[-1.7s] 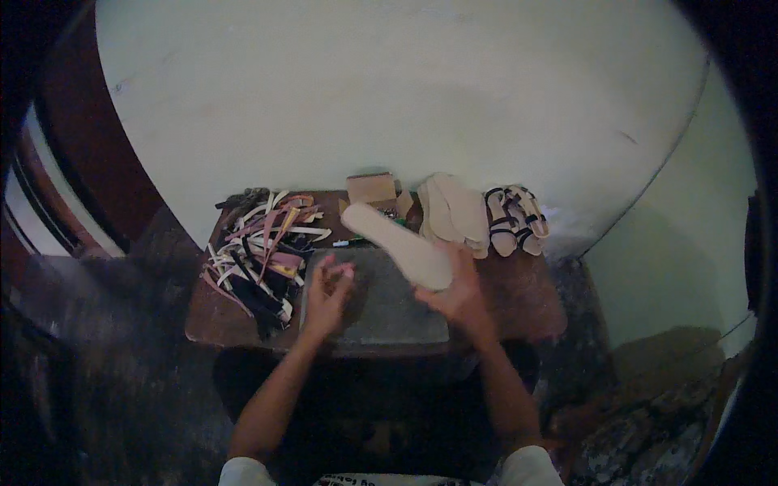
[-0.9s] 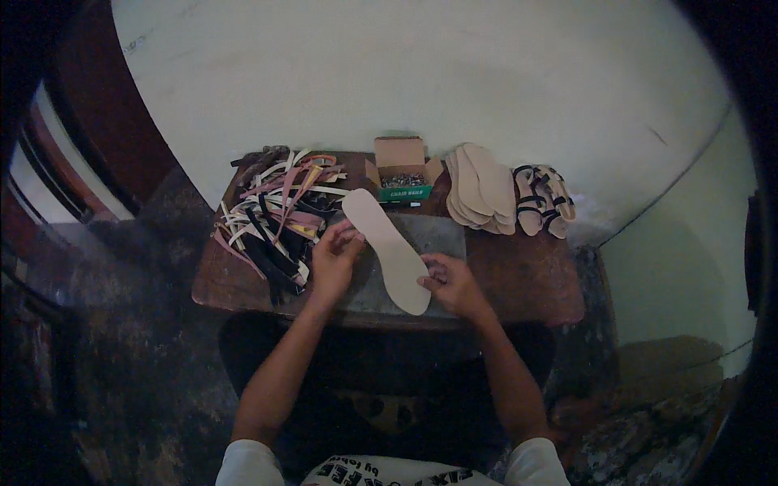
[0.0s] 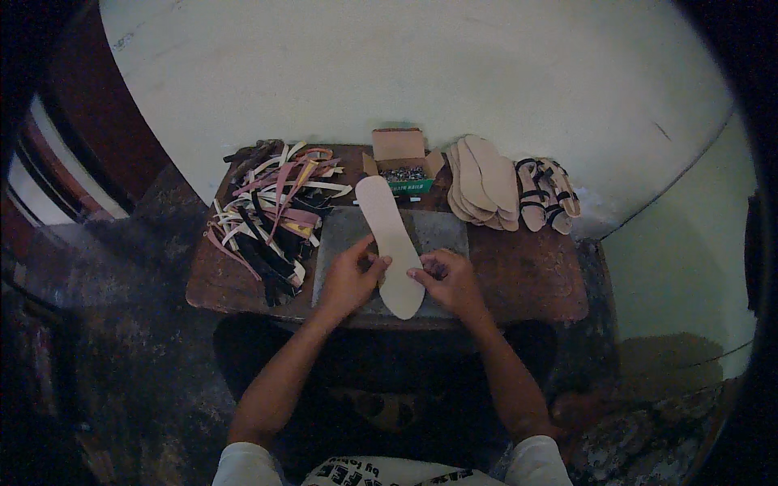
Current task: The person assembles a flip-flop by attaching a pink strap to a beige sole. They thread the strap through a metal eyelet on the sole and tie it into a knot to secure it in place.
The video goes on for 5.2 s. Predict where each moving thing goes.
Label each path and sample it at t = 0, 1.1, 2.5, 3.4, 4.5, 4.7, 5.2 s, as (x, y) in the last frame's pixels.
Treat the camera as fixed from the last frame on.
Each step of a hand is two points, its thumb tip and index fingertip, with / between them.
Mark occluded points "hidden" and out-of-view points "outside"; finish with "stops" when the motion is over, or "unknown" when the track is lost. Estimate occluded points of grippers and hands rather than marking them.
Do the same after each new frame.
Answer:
pink thong strap with gold ornament: (288, 193) (288, 193) (302, 200) (387, 249) (397, 264) (402, 265) (409, 255)
left hand: (388, 262)/(378, 237) (387, 268)/(382, 253) (297, 213)/(299, 210) (380, 256)/(380, 239) (370, 247)/(358, 230) (375, 243)/(354, 226) (403, 247)/(378, 224)
right hand: (412, 275)/(421, 263) (413, 269)/(424, 257) (327, 211)/(332, 214) (403, 278)/(400, 263) (421, 248)/(418, 242) (418, 244)/(420, 234) (409, 244)/(424, 225)

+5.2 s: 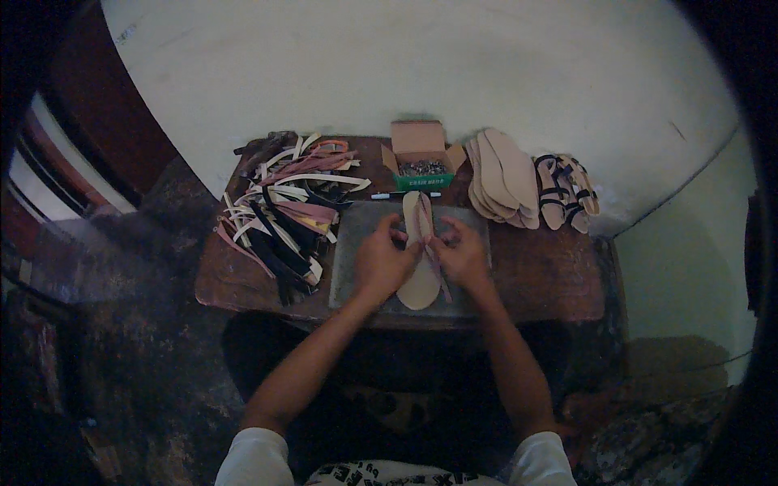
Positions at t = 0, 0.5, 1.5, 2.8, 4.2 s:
beige flip-flop sole: (418, 252) (419, 252) (419, 256) (412, 264) (408, 283)
pink thong strap with gold ornament: (430, 253) (433, 251) (427, 256) (416, 285) (415, 296)
left hand: (423, 243)/(396, 219) (415, 237)/(399, 236) (413, 244)/(403, 220) (396, 225)/(401, 226) (391, 246)/(395, 250)
right hand: (428, 240)/(443, 220) (433, 242)/(442, 237) (426, 247)/(438, 225) (432, 249)/(437, 228) (424, 265)/(428, 255)

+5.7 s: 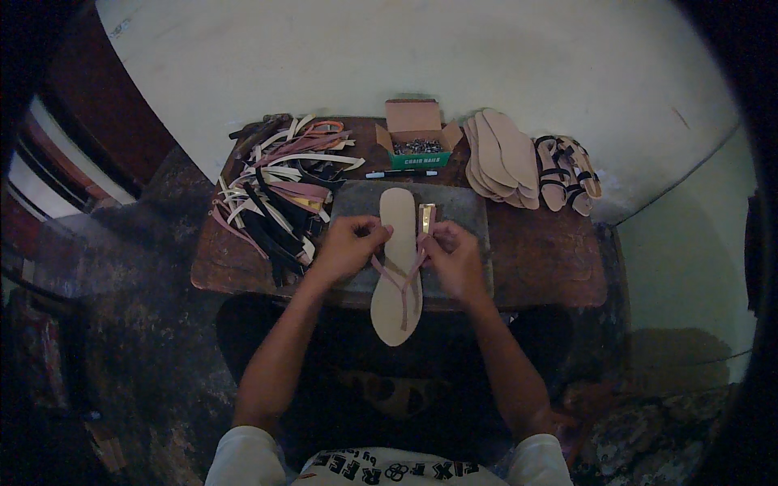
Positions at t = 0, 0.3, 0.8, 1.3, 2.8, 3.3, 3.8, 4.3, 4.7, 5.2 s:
pink thong strap with gold ornament: (404, 275) (402, 272) (393, 263) (384, 239) (355, 232) (334, 221) stops
small metal tack: hidden hidden hidden hidden (400, 242) (404, 239) (419, 219) (417, 215) (429, 209) hidden
left hand: (389, 231)/(386, 240) (385, 225)/(380, 224) (384, 229)/(373, 206) (387, 227)/(372, 203) (366, 212)/(368, 201) (393, 242)/(378, 222) (405, 244)/(393, 213) (412, 248)/(395, 207) (413, 230)/(393, 207) (413, 236)/(409, 221)
right hand: (421, 237)/(423, 233) (418, 239)/(432, 212) (418, 231)/(432, 205) (427, 143)/(430, 140) (404, 245)/(402, 237) (408, 241)/(405, 234) (425, 217)/(423, 212) (425, 215)/(424, 208) (435, 208)/(434, 200) (418, 236)/(419, 223)

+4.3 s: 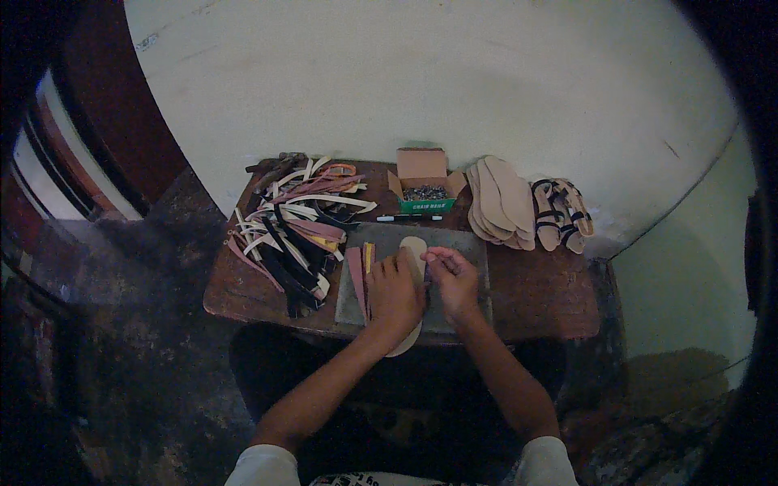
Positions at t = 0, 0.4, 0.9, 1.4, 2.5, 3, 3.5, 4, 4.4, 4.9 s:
beige flip-flop sole: (413, 296) (407, 291) (414, 295) (418, 293) (420, 294) (423, 295) (424, 301) (425, 304) (424, 304) (432, 315)
left hand: (417, 287)/(403, 249) (418, 270)/(400, 248) (420, 275)/(416, 262) (418, 280)/(418, 261) (420, 281)/(419, 267) (422, 280)/(423, 265) (426, 284)/(426, 271) (424, 284)/(425, 271) (404, 271)/(394, 260) (373, 270)/(361, 257)
right hand: (430, 257)/(429, 250) (440, 250)/(439, 243) (425, 276)/(426, 264) (424, 277)/(427, 264) (429, 276)/(439, 245) (432, 276)/(443, 242) (430, 278)/(433, 266) (433, 273)/(436, 262) (428, 265)/(434, 247) (418, 268)/(423, 250)

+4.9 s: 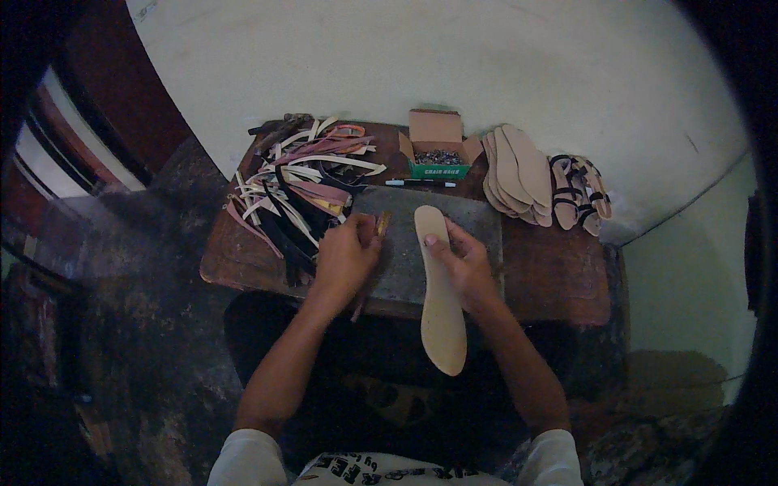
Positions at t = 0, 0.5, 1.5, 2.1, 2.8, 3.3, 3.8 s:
beige flip-flop sole: (440, 289) (430, 283) (435, 270) (442, 272) (432, 269) (418, 271) (417, 270)
pink thong strap with gold ornament: (371, 249) (399, 264) (403, 264) (409, 261) (395, 243) (425, 261) (425, 262)
left hand: (379, 237)/(367, 223) (399, 231)/(401, 222) (398, 231)/(404, 221) (405, 243)/(397, 232) (377, 214)/(382, 213) (416, 249)/(408, 237) (405, 246)/(403, 222)
right hand: (428, 237)/(433, 218) (428, 235)/(427, 229) (441, 225)/(429, 221) (435, 231)/(435, 228) (445, 229)/(435, 226) (428, 240)/(428, 220) (434, 243)/(455, 203)

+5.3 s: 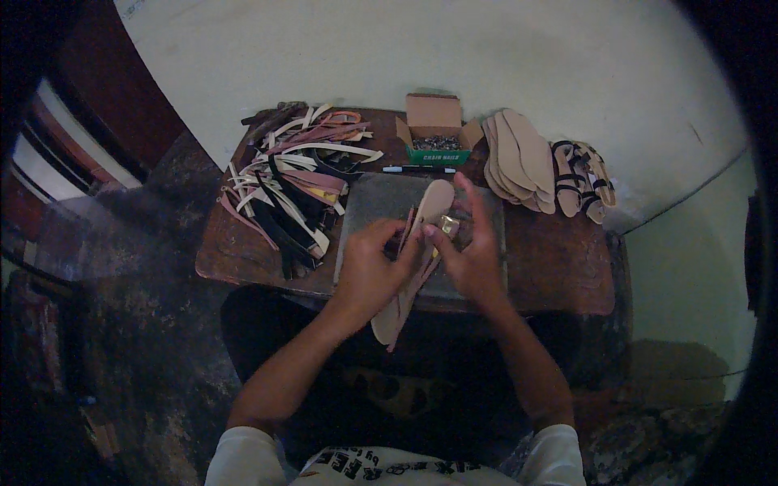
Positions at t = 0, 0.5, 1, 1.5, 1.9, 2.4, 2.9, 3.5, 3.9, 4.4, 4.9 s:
beige flip-flop sole: (415, 261) (428, 265) (419, 267) (419, 269) (422, 267) (422, 266) (426, 266) (431, 266) stops
pink thong strap with gold ornament: (419, 270) (426, 284) (420, 281) (418, 284) (419, 284) (418, 285) (420, 287) (424, 289) (422, 279) stops
left hand: (420, 236)/(412, 229) (431, 249)/(428, 237) (419, 245)/(421, 233) (421, 246)/(421, 238) (420, 246)/(421, 238) (420, 246)/(418, 239) (424, 255)/(421, 242) stops
right hand: (433, 229)/(452, 185) (444, 245)/(460, 215) (443, 247)/(460, 230) (445, 246)/(462, 230) (444, 244)/(459, 227) (443, 245)/(459, 227) (440, 248)/(446, 226) (442, 260)/(441, 241) (440, 255)/(441, 238) (435, 257)/(436, 238) (440, 254)/(441, 234)

